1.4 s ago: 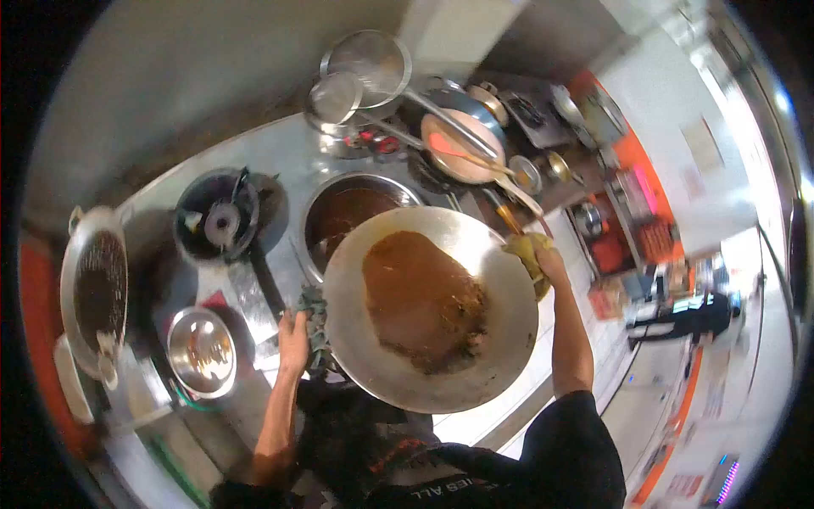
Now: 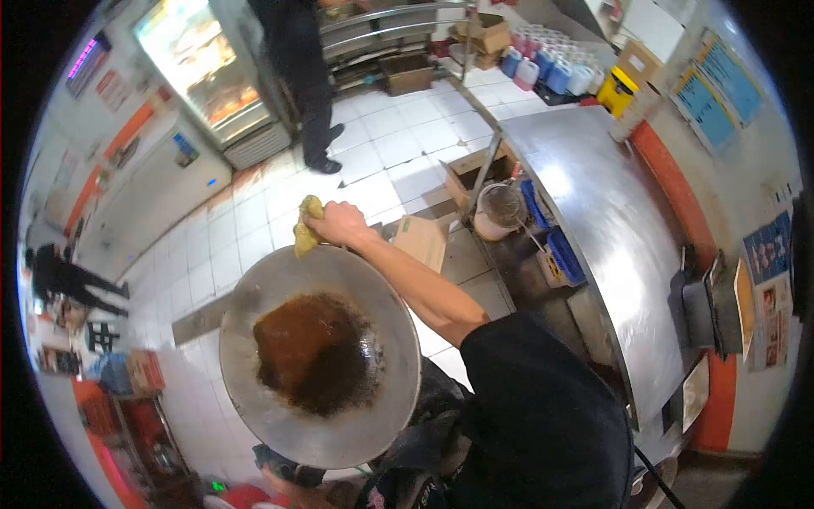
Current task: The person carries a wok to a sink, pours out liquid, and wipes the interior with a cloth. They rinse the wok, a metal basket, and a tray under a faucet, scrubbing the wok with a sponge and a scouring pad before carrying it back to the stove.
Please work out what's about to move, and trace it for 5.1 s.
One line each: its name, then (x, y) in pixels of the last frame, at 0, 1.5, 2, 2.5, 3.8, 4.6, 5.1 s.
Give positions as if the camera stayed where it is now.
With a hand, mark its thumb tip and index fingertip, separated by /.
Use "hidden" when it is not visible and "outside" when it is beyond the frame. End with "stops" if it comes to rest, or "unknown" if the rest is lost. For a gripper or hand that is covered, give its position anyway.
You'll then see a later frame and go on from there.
large metal wok: (320, 356) (376, 59) (375, 33) (402, 12) outside outside outside
yellow cloth: (307, 225) hidden hidden hidden outside outside outside
blue-grey cloth: (287, 466) (375, 60) (389, 35) (403, 15) outside outside outside
left hand: (260, 465)/(270, 453) (376, 54)/(375, 65) (391, 28)/(389, 39) (404, 9)/(405, 19) outside outside outside

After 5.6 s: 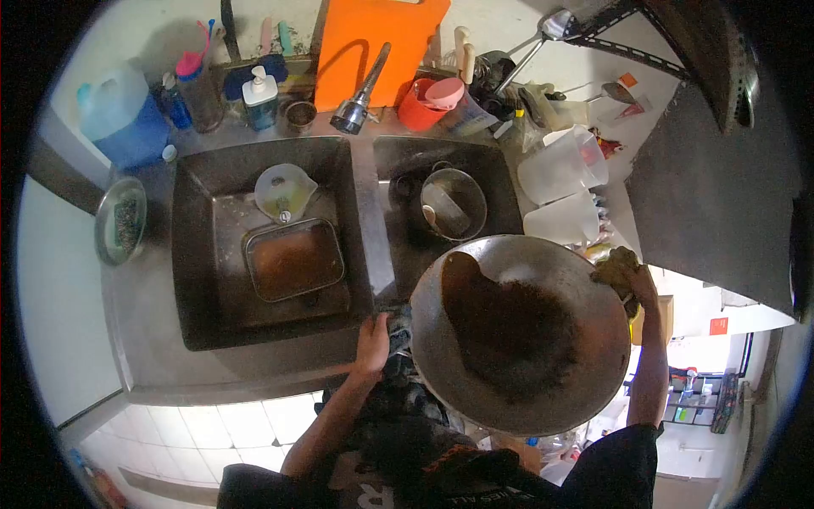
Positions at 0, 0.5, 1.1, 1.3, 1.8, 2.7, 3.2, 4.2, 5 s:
large metal wok: (521, 335) (520, 315) (519, 304) (518, 303) (517, 304) (514, 298) (511, 294) (513, 295) (505, 317)
yellow cloth: (617, 272) (613, 248) (609, 226) (609, 220) (605, 221) (591, 200) (590, 195) (590, 196) (594, 248)
blue-grey cloth: (399, 338) (393, 326) (388, 321) (390, 323) (390, 326) (390, 335) (385, 335) (387, 338) (379, 325)
left hand: (384, 312)/(391, 315) (379, 292)/(390, 295) (377, 293)/(393, 297) (373, 298)/(389, 302) (375, 303)/(393, 305) (374, 312)/(384, 318) (367, 307)/(382, 315) (370, 313)/(390, 317) (363, 298)/(367, 307)
right hand: (621, 265)/(626, 273) (615, 238)/(625, 243) (610, 215)/(621, 217) (607, 212)/(619, 213) (605, 213)/(618, 215) (585, 194)/(595, 195) (583, 188)/(597, 186) (584, 189)/(600, 190) (595, 241)/(601, 240)

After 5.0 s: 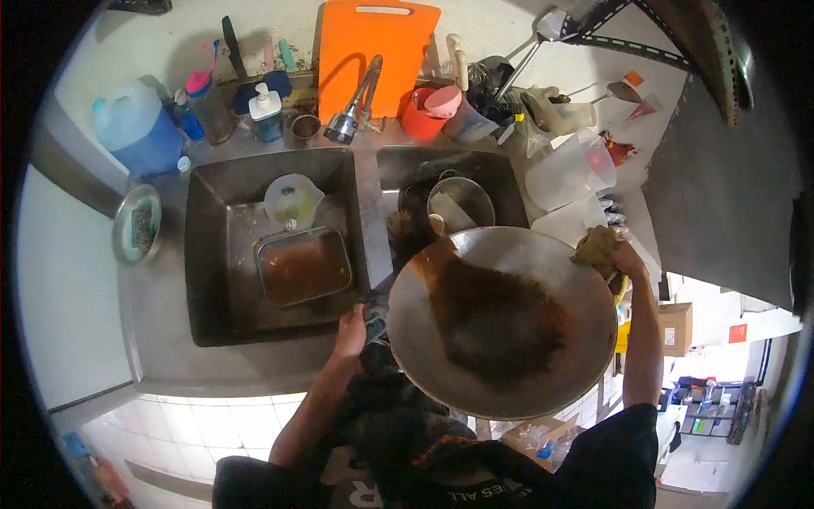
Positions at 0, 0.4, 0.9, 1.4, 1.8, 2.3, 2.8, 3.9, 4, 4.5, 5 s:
large metal wok: (502, 323) (483, 321) (385, 335) (348, 358) (420, 316) (463, 297) (501, 299) (554, 265) (562, 262) (569, 268) (561, 281)
yellow cloth: (599, 253) (588, 250) (504, 229) (466, 230) (511, 213) (491, 211) (603, 259) (626, 257) (604, 268) (584, 283) (587, 279)
blue-grey cloth: (375, 328) (348, 333) (232, 385) (191, 405) (278, 387) (387, 383) (455, 351) (574, 318) (580, 313) (579, 320) (571, 342)
left hand: (359, 301)/(365, 311) (331, 305)/(334, 302) (206, 353)/(222, 349) (166, 388)/(178, 372) (248, 359)/(260, 341) (383, 342)/(360, 306) (480, 287)/(431, 265) (590, 294)/(557, 285) (594, 286)/(562, 279) (590, 298)/(561, 294) (585, 323)/(550, 317)
right hand: (599, 246)/(607, 245) (591, 240)/(597, 242) (515, 220)/(509, 212) (471, 219)/(463, 220) (513, 207)/(511, 210) (502, 208)/(498, 209) (617, 271)/(610, 262) (642, 250)/(631, 246) (623, 265)/(611, 260) (601, 281)/(605, 279) (567, 263)/(561, 260)

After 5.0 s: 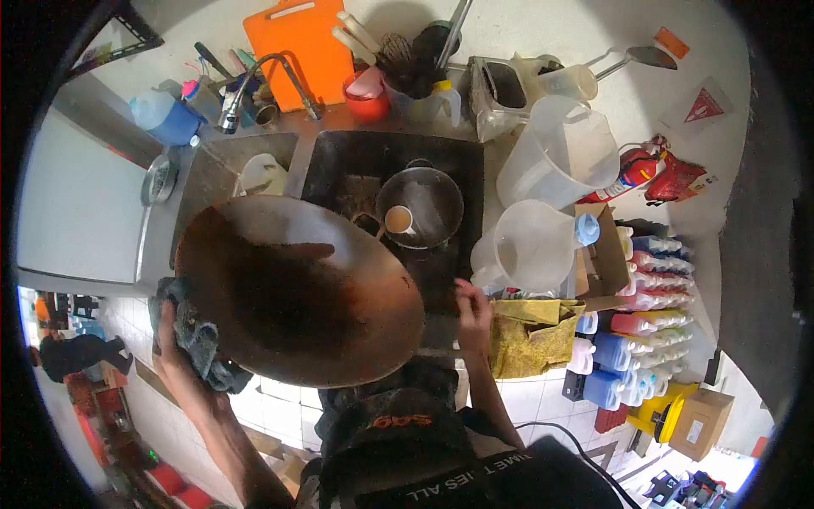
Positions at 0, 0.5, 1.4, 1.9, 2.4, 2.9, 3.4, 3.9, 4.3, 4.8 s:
large metal wok: (300, 291) (289, 275) (306, 273) (336, 283) (339, 281) (333, 281) (337, 275) (347, 264) stops
yellow cloth: (534, 336) (534, 336) (534, 336) (534, 336) (533, 334) (431, 323) (431, 315) (432, 306) (452, 309) (588, 372)
blue-grey cloth: (197, 338) (186, 328) (209, 302) (215, 316) (211, 304) (217, 304) (228, 291) (257, 261) (256, 262) (252, 257)
left hand: (164, 309)/(177, 293) (154, 300)/(166, 289) (182, 268)/(187, 266) (181, 273)/(197, 266) (186, 257)/(200, 251) (189, 252)/(200, 244) (201, 240)/(212, 236) (235, 205)/(244, 206) (237, 215)/(244, 212) (227, 218)/(240, 208)
right hand: (461, 293)/(459, 286) (431, 261)/(423, 259) (436, 321)/(437, 303) (452, 360)/(452, 345) (532, 353)/(543, 345) (436, 356)/(444, 326) (425, 356)/(435, 318) (432, 323)/(430, 301) (469, 332)/(475, 314) (614, 404)/(623, 395)

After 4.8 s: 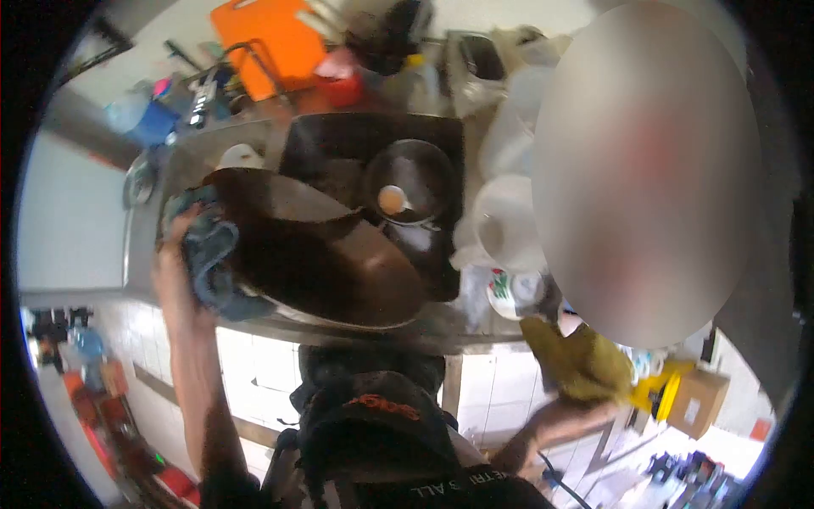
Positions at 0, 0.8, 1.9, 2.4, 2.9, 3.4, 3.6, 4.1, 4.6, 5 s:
large metal wok: (313, 248) (281, 234) (239, 184) (231, 166) (241, 183) (300, 201) (305, 207) (298, 208) (297, 208) (305, 209)
yellow cloth: (579, 360) (522, 313) stops
blue-grey cloth: (214, 255) (206, 246) (190, 224) (188, 209) (186, 225) (209, 228) stops
flexible metal faucet with spray head: (216, 71) (216, 71) (231, 80) (239, 91) (227, 81) stops
left hand: (185, 217)/(200, 205) (184, 204)/(180, 210) (182, 190)/(177, 214) (181, 185)/(175, 205) (184, 185)/(180, 210) (195, 184)/(195, 192) (194, 181)/(195, 193) (194, 184)/(193, 191) (195, 183)/(192, 192) (197, 181)/(200, 186)
right hand: (608, 394)/(617, 383) (422, 271)/(430, 256) (257, 84)/(270, 82) (285, 92)/(285, 89) (238, 87)/(246, 98) (217, 111)/(239, 111) (222, 112)/(246, 112) (224, 113)/(242, 112) (224, 110)/(243, 112) (215, 118)/(237, 115)

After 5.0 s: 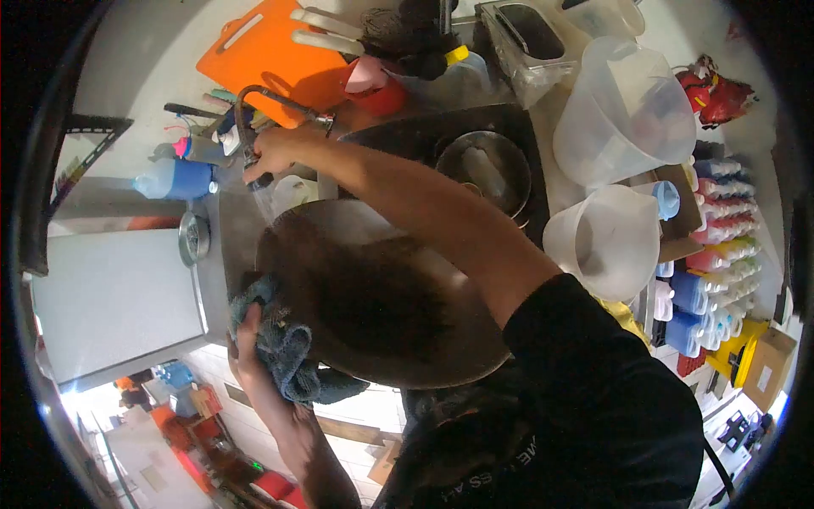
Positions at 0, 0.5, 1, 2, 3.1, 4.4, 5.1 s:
large metal wok: (384, 295) (381, 292) (380, 293) (395, 295) (396, 293) (389, 297) (401, 308)
flexible metal faucet with spray head: (244, 135) (245, 134) (245, 133) (249, 129) (252, 126) (248, 133) (310, 232)
left hand: (250, 309)/(255, 295) (250, 306)/(259, 290) (249, 309)/(257, 294) (247, 311)/(261, 289) (275, 327)/(258, 295) (251, 310)/(257, 297) (253, 313)/(260, 292)
right hand: (246, 184)/(270, 168) (248, 185)/(263, 170) (248, 183)/(264, 166) (244, 174)/(268, 165) (240, 162)/(259, 161) (242, 156)/(264, 140) (601, 268)/(566, 106)

